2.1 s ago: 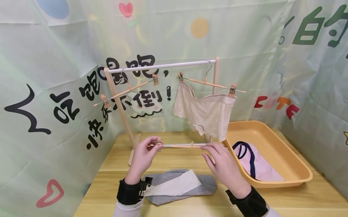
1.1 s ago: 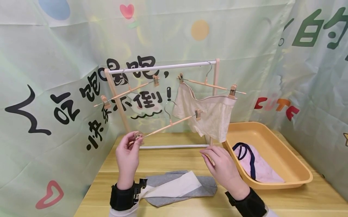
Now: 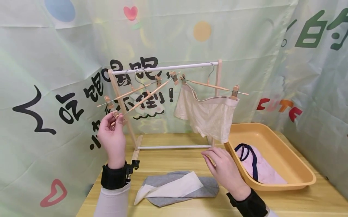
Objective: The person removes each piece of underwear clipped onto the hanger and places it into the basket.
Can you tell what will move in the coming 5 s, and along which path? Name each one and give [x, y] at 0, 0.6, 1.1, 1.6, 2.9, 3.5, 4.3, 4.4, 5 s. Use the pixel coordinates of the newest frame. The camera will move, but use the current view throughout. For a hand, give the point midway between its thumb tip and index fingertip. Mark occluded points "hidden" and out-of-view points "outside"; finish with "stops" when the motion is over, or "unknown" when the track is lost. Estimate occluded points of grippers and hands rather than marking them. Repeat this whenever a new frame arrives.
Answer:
wooden clip hanger: [148, 96] [147, 92] stops
left hand: [122, 114] [122, 106] [121, 102] [122, 98] [125, 95] [125, 97] [128, 101] [128, 101] [125, 101]

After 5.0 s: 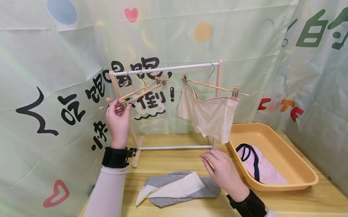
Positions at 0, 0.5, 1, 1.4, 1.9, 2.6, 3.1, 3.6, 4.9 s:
left hand: [126, 101] [125, 102] [133, 107] [145, 112] [157, 122] [164, 134] [171, 140] [173, 144] [176, 147]
right hand: [204, 160] [204, 160] [203, 160] [203, 160] [203, 160] [203, 159] [203, 159] [202, 160] [181, 184]

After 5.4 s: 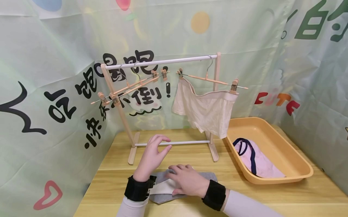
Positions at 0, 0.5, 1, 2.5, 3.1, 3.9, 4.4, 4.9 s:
gray underwear with white waistband: [173, 186] [172, 186] [173, 184] [180, 169] [200, 157] [236, 142] [251, 138] [258, 143]
right hand: [171, 186] [169, 188] [170, 186] [187, 164] [209, 152] [247, 136] [264, 132] [270, 137]

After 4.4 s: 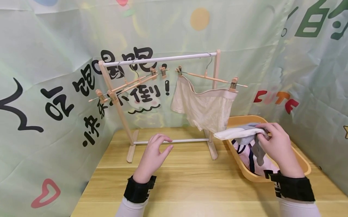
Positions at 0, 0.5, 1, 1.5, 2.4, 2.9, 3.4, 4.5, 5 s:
gray underwear with white waistband: [250, 136] [257, 142] [261, 147] [263, 146] [265, 151] [260, 155] [258, 153] [265, 155] [265, 155]
right hand: [263, 131] [269, 136] [271, 141] [277, 141] [276, 152] [274, 165] [267, 159] [223, 135] [214, 137]

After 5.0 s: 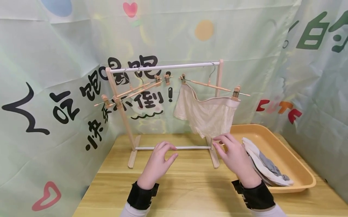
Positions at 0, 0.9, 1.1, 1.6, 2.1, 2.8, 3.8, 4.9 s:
wooden clip hanger: [209, 85] [209, 85] [209, 85] [209, 85] [209, 85] [209, 85] [208, 86] [201, 86]
beige underwear: [207, 115] [207, 115] [207, 115] [207, 115] [207, 115] [223, 125] [202, 109] [214, 125]
left hand: [180, 153] [195, 151] [200, 143] [219, 114] [232, 98] [244, 90] [244, 90] [233, 92]
right hand: [217, 144] [215, 150] [215, 151] [215, 153] [214, 157] [214, 159] [211, 162] [208, 164]

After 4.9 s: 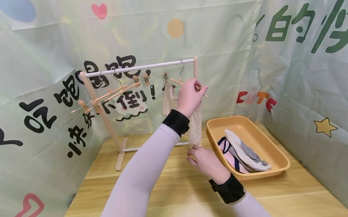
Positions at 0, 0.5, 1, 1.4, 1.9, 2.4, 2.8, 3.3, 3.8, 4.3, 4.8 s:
wooden clip hanger: [179, 83] [173, 83] [168, 82] [167, 81] [165, 85] [160, 86] [157, 86] [156, 85] [154, 78] [154, 80] [152, 84]
beige underwear: [191, 121] [187, 122] [181, 123] [174, 121] [164, 121] [160, 118] [157, 117] [156, 115] [156, 108] stops
left hand: [207, 87] [198, 87] [189, 88] [182, 92] [173, 93] [162, 91] [156, 92] [153, 91] [147, 91] [144, 95] [141, 99]

